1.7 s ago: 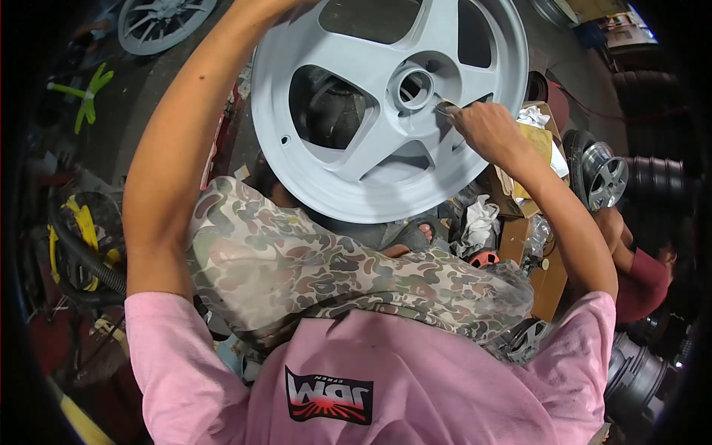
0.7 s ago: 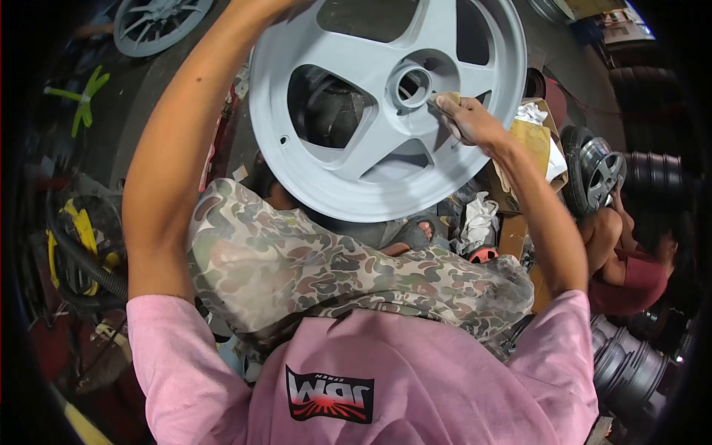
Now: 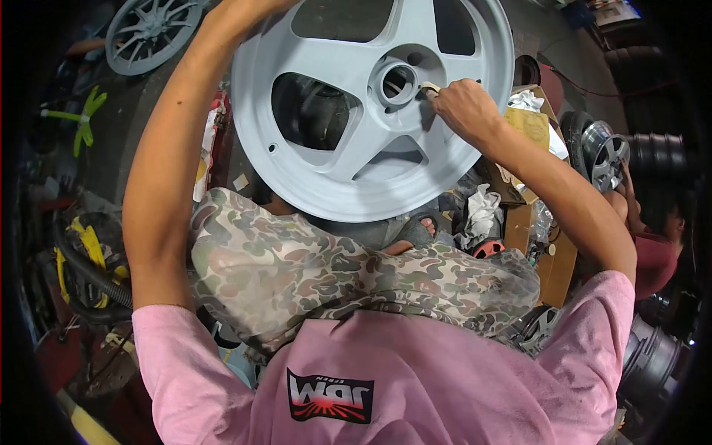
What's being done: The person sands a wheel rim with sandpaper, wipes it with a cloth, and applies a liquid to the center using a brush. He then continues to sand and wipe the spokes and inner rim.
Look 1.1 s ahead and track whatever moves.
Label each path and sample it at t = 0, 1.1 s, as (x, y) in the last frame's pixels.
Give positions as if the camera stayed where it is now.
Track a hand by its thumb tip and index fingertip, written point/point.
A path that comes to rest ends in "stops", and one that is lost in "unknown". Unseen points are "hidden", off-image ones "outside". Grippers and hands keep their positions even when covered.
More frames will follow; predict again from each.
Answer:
right hand: (442, 108)/(445, 110) (407, 111)/(415, 109)

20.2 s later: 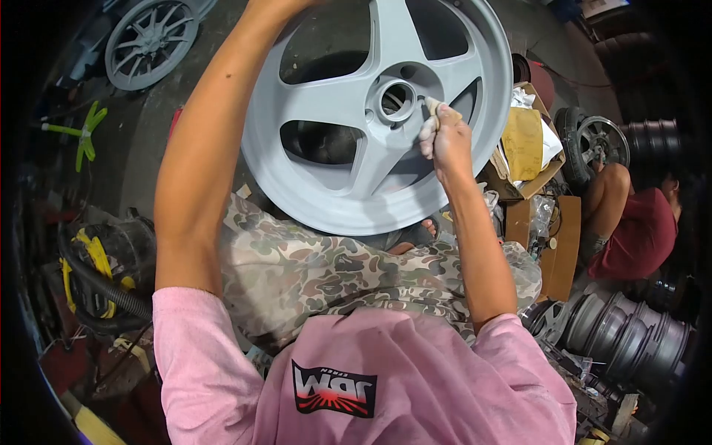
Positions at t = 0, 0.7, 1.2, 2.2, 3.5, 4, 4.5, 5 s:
folded tan sandpaper piece: (443, 110) (429, 89) (418, 134) (422, 86) (411, 127) (405, 138) (422, 75) (450, 127)
right hand: (443, 104)/(422, 102) (444, 104)/(445, 103) (416, 145)/(421, 143) (415, 88)/(410, 89) (418, 138)/(419, 131) (396, 145)/(406, 151) (438, 96)/(422, 76) (465, 115)/(445, 114)

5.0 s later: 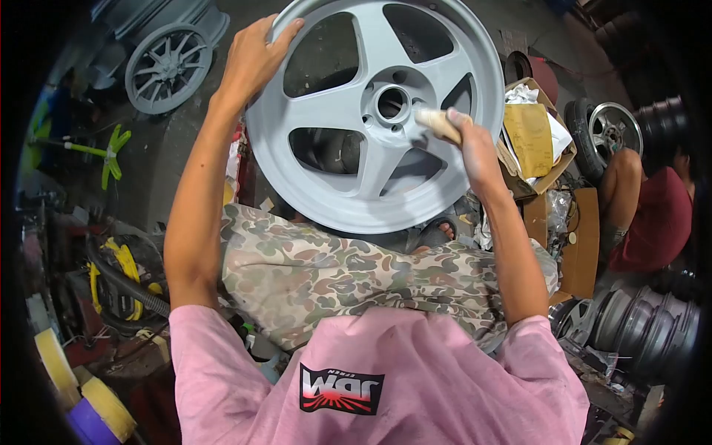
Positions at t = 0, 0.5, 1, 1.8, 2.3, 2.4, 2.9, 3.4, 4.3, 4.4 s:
folded tan sandpaper piece: (441, 123) (358, 151) (375, 87) (377, 90) (403, 80) (421, 94) (407, 78) (421, 91) (394, 83) (376, 95)
right hand: (451, 110)/(436, 113) (375, 134)/(369, 122) (369, 101)/(380, 101) (367, 90)/(360, 104) (403, 85)/(403, 87) (421, 96)/(421, 96) (415, 96)/(414, 88) (420, 83)/(413, 85) (383, 81)/(375, 91) (378, 97)/(372, 96)

